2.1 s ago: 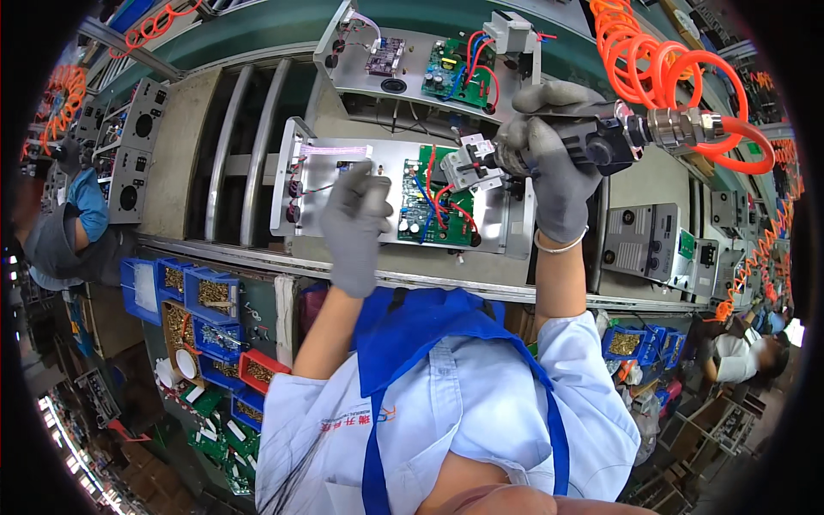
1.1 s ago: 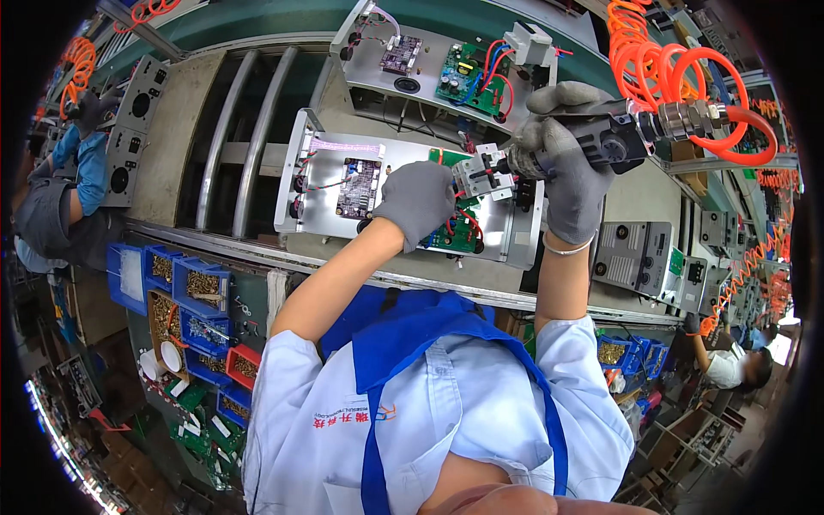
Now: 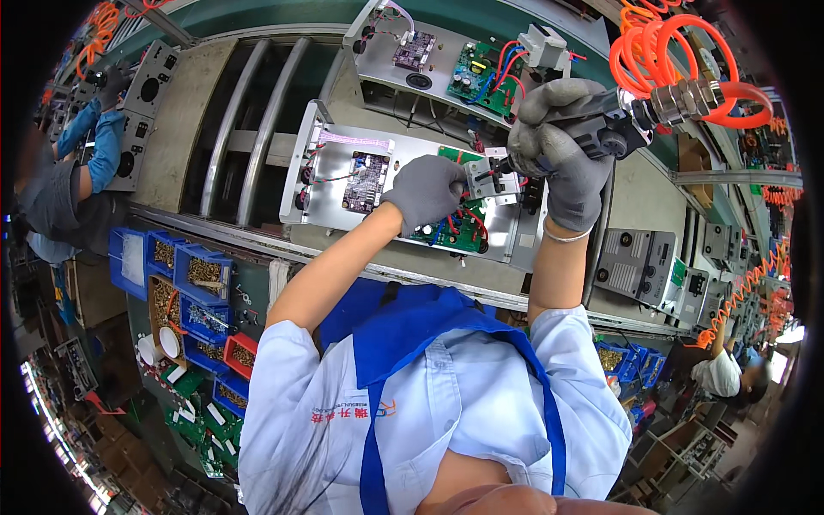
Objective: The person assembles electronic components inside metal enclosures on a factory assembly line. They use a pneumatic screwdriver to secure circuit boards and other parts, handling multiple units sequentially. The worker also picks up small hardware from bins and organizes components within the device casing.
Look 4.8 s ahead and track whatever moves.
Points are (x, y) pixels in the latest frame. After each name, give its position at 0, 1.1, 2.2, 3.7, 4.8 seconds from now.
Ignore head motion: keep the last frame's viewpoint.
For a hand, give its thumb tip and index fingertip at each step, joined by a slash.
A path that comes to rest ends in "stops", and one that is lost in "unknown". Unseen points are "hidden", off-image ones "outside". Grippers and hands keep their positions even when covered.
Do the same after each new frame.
pneumatic screwdriver: (592, 135) (601, 131) (596, 136) (589, 111) (583, 106)
left hand: (453, 185)/(463, 180) (449, 156)/(440, 122) (445, 178)/(443, 178) (427, 157)/(419, 140) (450, 184)/(447, 184)
right hand: (541, 135)/(550, 88) (558, 118)/(569, 80) (557, 122)/(568, 85) (548, 103)/(553, 65) (539, 105)/(545, 64)

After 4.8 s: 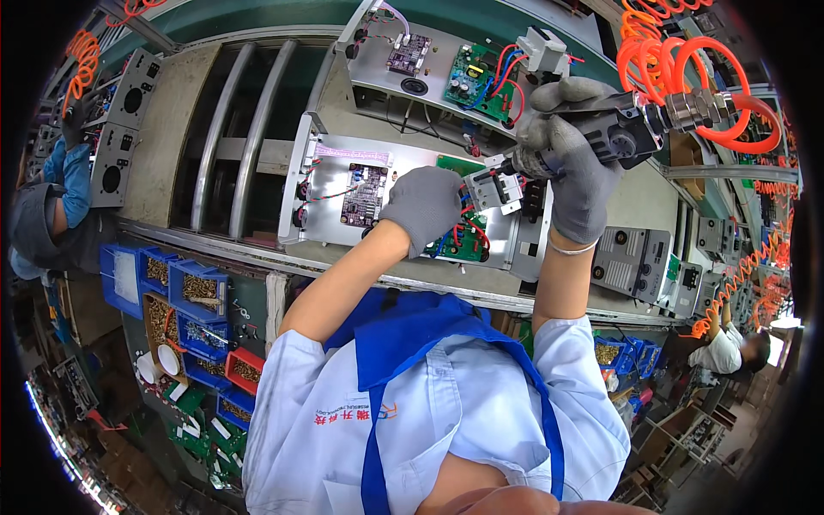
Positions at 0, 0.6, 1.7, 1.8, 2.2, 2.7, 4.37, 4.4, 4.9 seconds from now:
pneumatic screwdriver: (603, 134) (588, 130) (511, 223) (513, 231) (496, 235) stops
white circuit breaker with wires: (496, 188) (493, 188) (496, 181) (499, 182) (528, 199) (498, 229) (477, 227) (476, 223) (470, 228)
left hand: (452, 195)/(448, 194) (452, 186)/(455, 180) (488, 209)/(470, 166) (487, 213)/(470, 164) (491, 217)/(482, 173) (480, 296)/(475, 241) (478, 253)/(473, 190) (475, 254)/(470, 193) (459, 259)/(468, 200)
right hand: (556, 128)/(563, 84) (547, 126)/(560, 88) (503, 225)/(513, 219) (507, 220)/(519, 211) (518, 223)/(542, 160) (507, 245)/(501, 184) (453, 272)/(484, 229) (452, 273)/(482, 229) (454, 279)/(477, 232)

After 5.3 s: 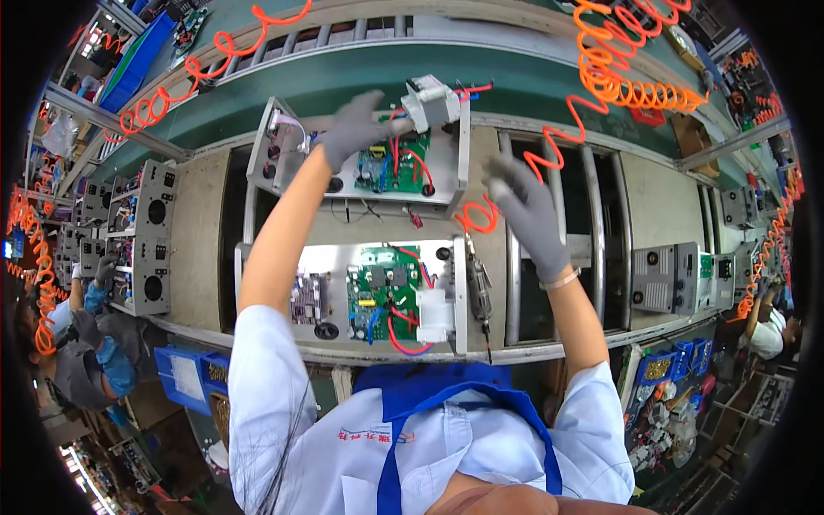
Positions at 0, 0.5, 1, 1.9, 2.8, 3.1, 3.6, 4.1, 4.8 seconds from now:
pneumatic screwdriver: (479, 288) (479, 288) (479, 288) hidden (578, 343) (374, 504) (471, 507) outside (682, 480)
white circuit breaker with wires: (430, 103) (408, 99) (437, 137) (424, 164) (392, 172) stops
left hand: (408, 134)/(390, 108) (414, 143)/(385, 86) (437, 168)/(428, 121) (421, 192)/(405, 141) (238, 380)/(234, 378) (234, 355)/(223, 343) (224, 318)/(215, 307) (202, 302)/(205, 289) (388, 266)/(404, 269)
right hand: (490, 191)/(491, 164) (405, 103)/(418, 88) (459, 213)/(479, 175) (472, 260)/(489, 226) (520, 283)/(535, 246) (458, 449)/(470, 382) (466, 415)/(475, 360) (413, 459)/(406, 410) (618, 402)/(632, 372)

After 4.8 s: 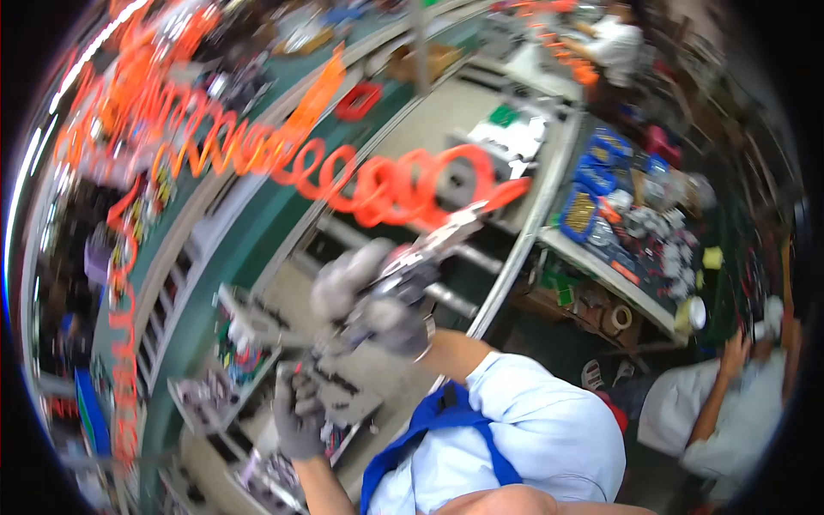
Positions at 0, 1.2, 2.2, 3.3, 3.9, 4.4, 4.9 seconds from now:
pneumatic screwdriver: (393, 286) (348, 259) (341, 283) stops
white circuit breaker with wires: (245, 332) (239, 338) (242, 348) stops
small brass screw: hidden (262, 303) (267, 325) stops
left hand: (278, 380)/(287, 375) (255, 352)/(229, 320) (267, 358)/(243, 332) stops
right hand: (349, 312)/(340, 291) (341, 231)/(338, 219) (328, 253)/(328, 242) stops

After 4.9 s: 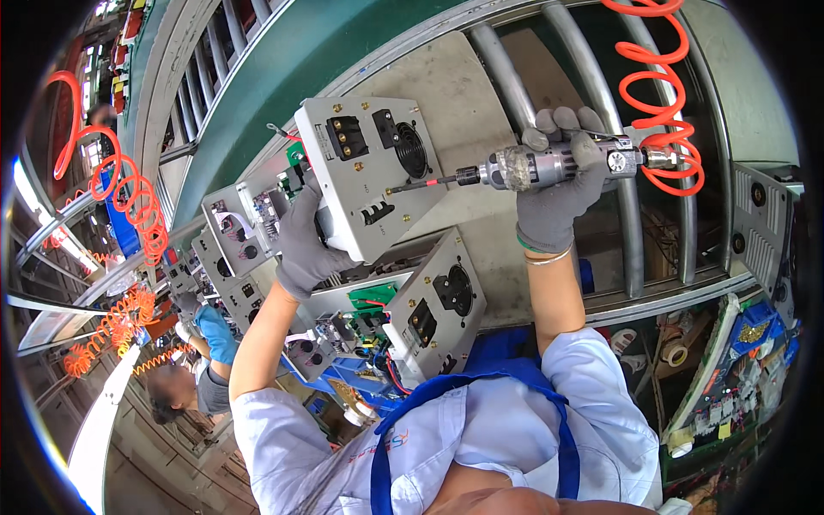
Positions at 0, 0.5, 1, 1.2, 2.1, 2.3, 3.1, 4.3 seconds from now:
pneumatic screwdriver: (551, 165) (551, 156) (550, 157) (549, 156) (545, 153) (546, 149) (553, 373) (604, 252)
left hand: (374, 247)/(331, 175) (367, 249)/(322, 172) (374, 239)/(323, 169) (374, 238)/(323, 170) (371, 245)/(328, 169) (371, 245)/(326, 171) (340, 289)/(356, 264) (356, 254)/(387, 249)
right hand: (584, 142)/(587, 110) (585, 133)/(582, 101) (581, 133)/(579, 103) (580, 131)/(576, 103) (577, 127)/(571, 98) (584, 121)/(570, 91) (621, 394)/(685, 357) (698, 277)/(679, 192)

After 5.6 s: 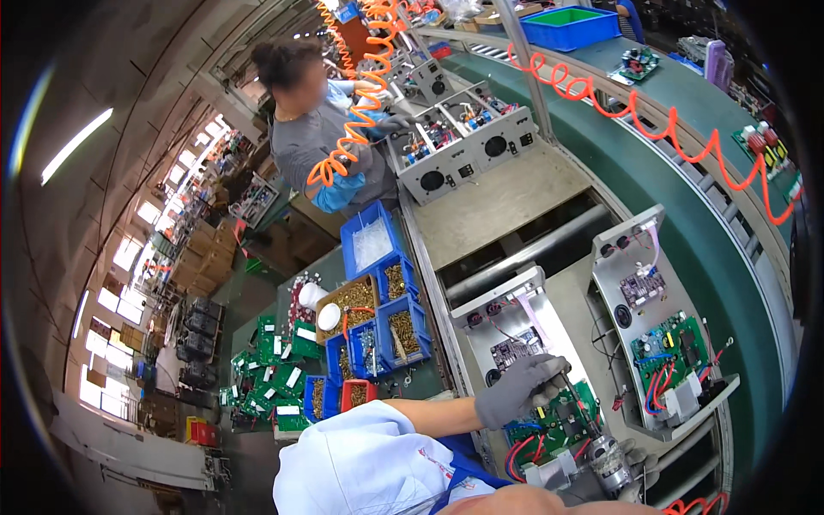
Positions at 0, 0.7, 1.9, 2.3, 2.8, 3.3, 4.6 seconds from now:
pneumatic screwdriver: (610, 469) (604, 457) outside outside outside outside (666, 507)
white circuit breaker with wires: (684, 398) (684, 398) (684, 398) (681, 387) (677, 384) (667, 391) (663, 376)
small brass screw: hidden hidden hidden (693, 437) (684, 423) (674, 424) (673, 433)
left hand: (556, 360)/(564, 373) (550, 369)/(556, 383) (645, 399)/(641, 412) (668, 428)/(662, 378) (668, 422)/(660, 382) (671, 404)/(663, 384) (632, 375)/(630, 367)

